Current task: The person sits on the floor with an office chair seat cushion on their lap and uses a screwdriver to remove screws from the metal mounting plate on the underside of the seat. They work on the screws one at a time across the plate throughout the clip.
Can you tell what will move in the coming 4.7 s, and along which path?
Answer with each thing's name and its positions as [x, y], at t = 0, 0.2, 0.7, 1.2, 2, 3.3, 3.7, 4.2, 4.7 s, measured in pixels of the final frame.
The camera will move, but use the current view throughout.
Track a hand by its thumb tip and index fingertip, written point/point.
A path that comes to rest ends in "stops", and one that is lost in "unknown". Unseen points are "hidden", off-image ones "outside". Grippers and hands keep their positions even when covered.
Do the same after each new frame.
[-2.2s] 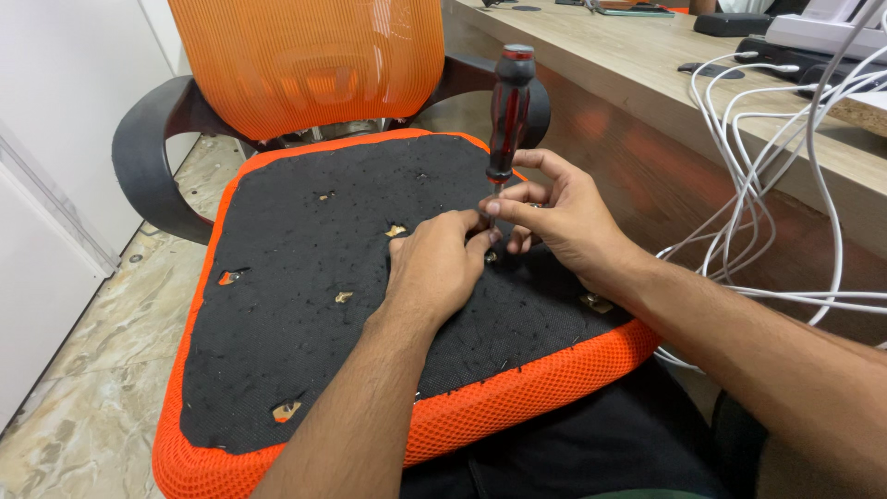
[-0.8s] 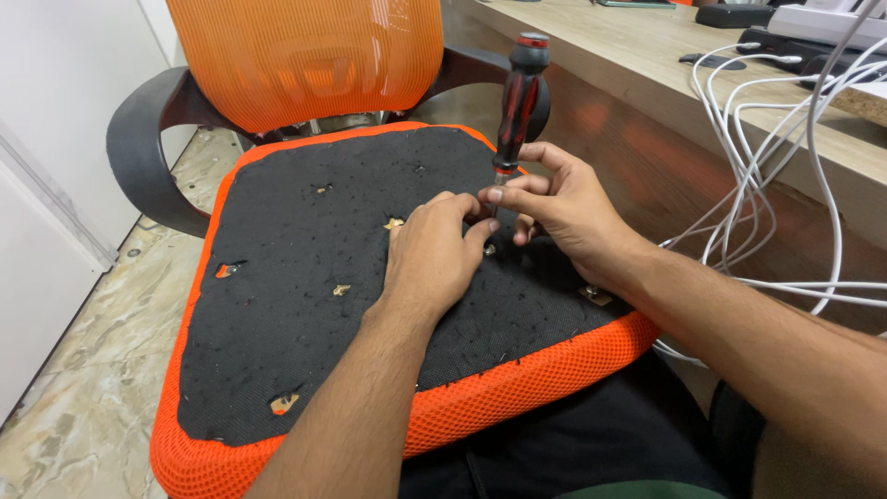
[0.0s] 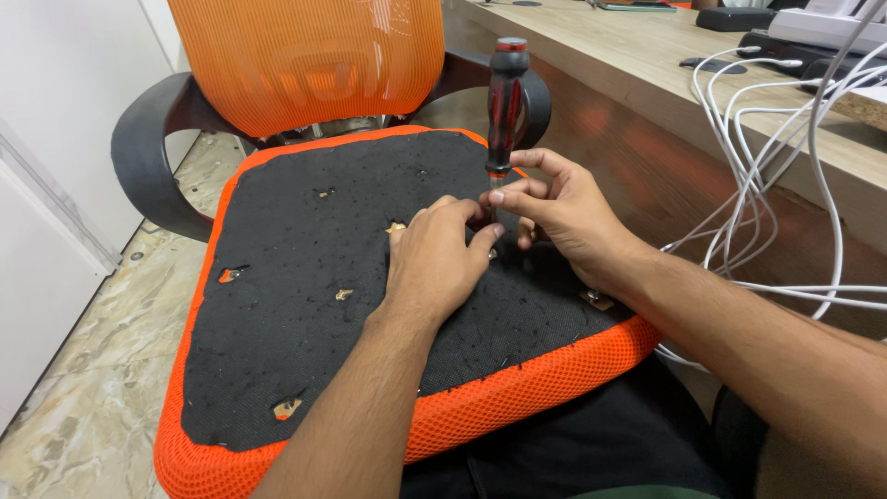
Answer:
red and black screwdriver: [502, 133] [497, 135] [494, 137] [495, 136] [508, 135] [509, 141] [511, 139] [501, 136] [479, 138]
left hand: [495, 232]/[481, 230] [493, 229]/[485, 227] [498, 231]/[484, 227] [493, 231]/[484, 230] [492, 234]/[487, 233] [489, 235]/[489, 236] [489, 185]/[486, 160] [503, 161]/[504, 153] [478, 162]/[488, 158]
right hand: [497, 192]/[500, 165] [497, 195]/[499, 163] [493, 200]/[499, 171] [494, 199]/[499, 170] [495, 197]/[507, 172] [524, 155]/[506, 142] [520, 161]/[516, 141] [523, 161]/[509, 159] [494, 209]/[488, 187]

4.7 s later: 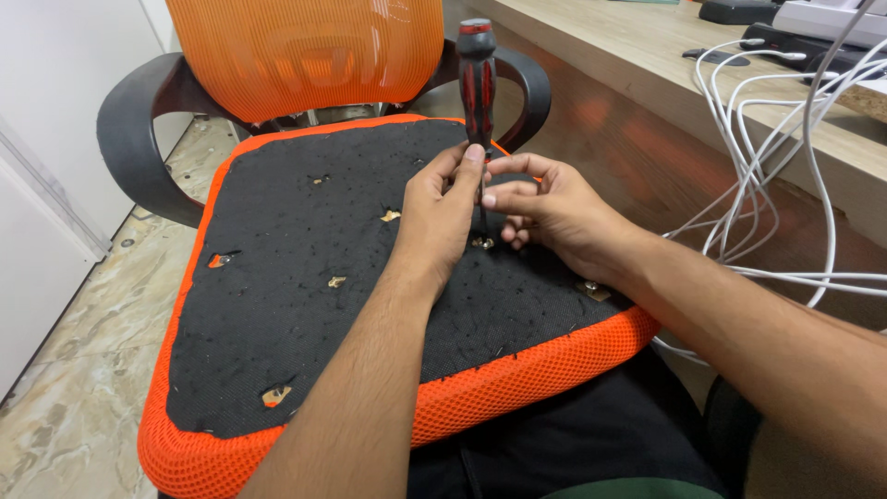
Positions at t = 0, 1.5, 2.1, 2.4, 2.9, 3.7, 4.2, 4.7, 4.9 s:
red and black screwdriver: [480, 122] [432, 128] [420, 132] [402, 146] [407, 149] [382, 153] stops
left hand: [478, 146]/[488, 143] [442, 149]/[449, 153] [431, 155]/[436, 159] [428, 150]/[444, 160] [427, 152]/[434, 162] [395, 156]/[411, 159] [401, 165]/[412, 170] [403, 159]/[415, 161] [400, 158]/[416, 162]
right hand: [493, 195]/[487, 173] [489, 245]/[480, 219] [492, 241]/[477, 216] [501, 241]/[475, 214] [498, 240]/[478, 215] [488, 243]/[474, 201] [489, 245]/[478, 205] stops

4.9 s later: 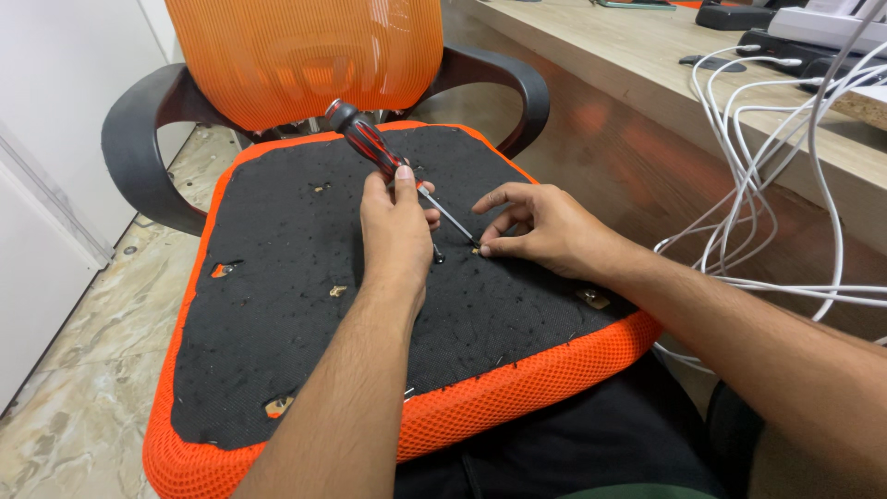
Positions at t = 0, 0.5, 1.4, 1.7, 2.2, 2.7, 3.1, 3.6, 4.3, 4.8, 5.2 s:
red and black screwdriver: [388, 162] [392, 162] [411, 152] [407, 155] [425, 141] [429, 141] [432, 139] [417, 150] [420, 148] [412, 156] [409, 158]
left hand: [400, 168]/[416, 172] [405, 168]/[418, 170] [409, 171]/[420, 166] [425, 164]/[434, 165] [428, 164]/[445, 164] [443, 161]/[436, 162] [444, 163]/[451, 156] [440, 162]/[444, 159] [428, 174]/[431, 162] [442, 167]/[437, 162] [430, 174]/[418, 175]

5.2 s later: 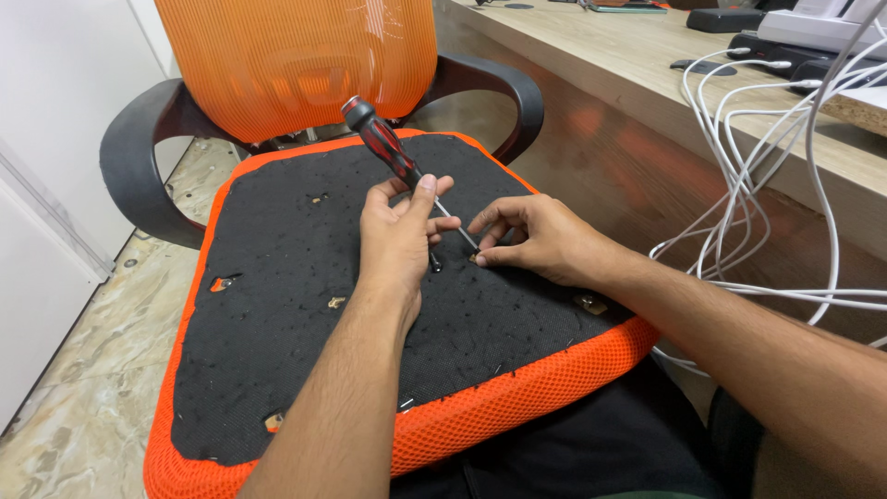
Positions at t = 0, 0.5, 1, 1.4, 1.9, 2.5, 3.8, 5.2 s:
red and black screwdriver: [403, 166] [407, 162] [426, 147] [441, 142] [436, 143] [435, 143] stops
left hand: [424, 182]/[413, 182] [419, 177]/[421, 177] [432, 175]/[433, 176] [458, 170]/[449, 164] [450, 170]/[438, 175] [446, 167]/[439, 172] [444, 172]/[436, 165] [439, 171]/[440, 172]

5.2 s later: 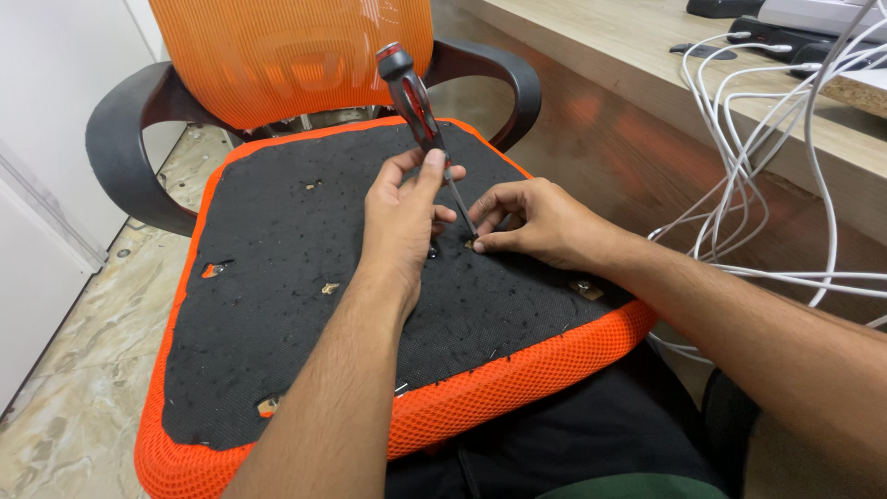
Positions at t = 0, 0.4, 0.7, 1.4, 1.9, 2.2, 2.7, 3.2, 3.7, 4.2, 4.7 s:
red and black screwdriver: [424, 130] [424, 133] [431, 133] [431, 132] [412, 141] [410, 145] [428, 131] [423, 131] [421, 133] [429, 129] [430, 130]

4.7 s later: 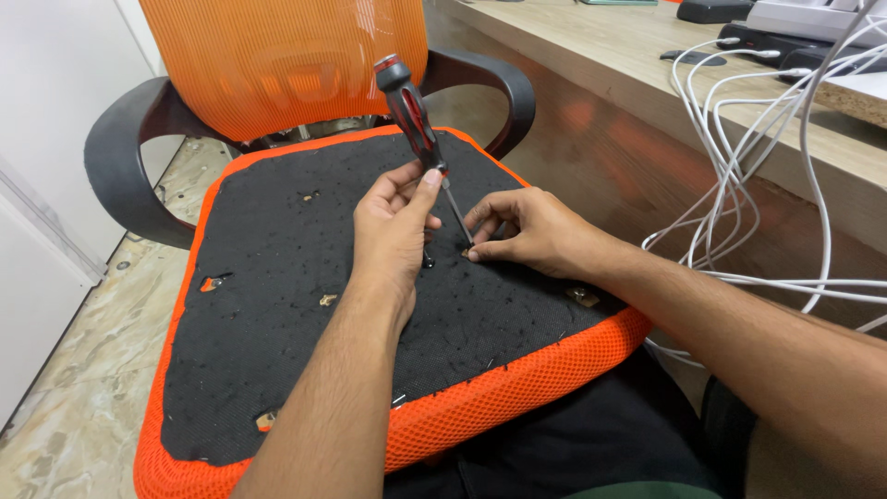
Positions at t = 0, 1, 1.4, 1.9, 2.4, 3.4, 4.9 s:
red and black screwdriver: [423, 141] [421, 141] [421, 141] [420, 144] [409, 148] [476, 134] [487, 138]
left hand: [438, 171]/[433, 165] [430, 170]/[434, 163] [440, 172]/[427, 169] [445, 171]/[427, 168] [436, 171]/[437, 162] [463, 197]/[458, 195] [477, 244]/[472, 241]
right hand: [474, 256]/[468, 232] [474, 256]/[468, 233] [474, 256]/[468, 235] [477, 255]/[471, 234] [475, 257]/[468, 234] [475, 216]/[475, 208] [477, 200]/[483, 179]

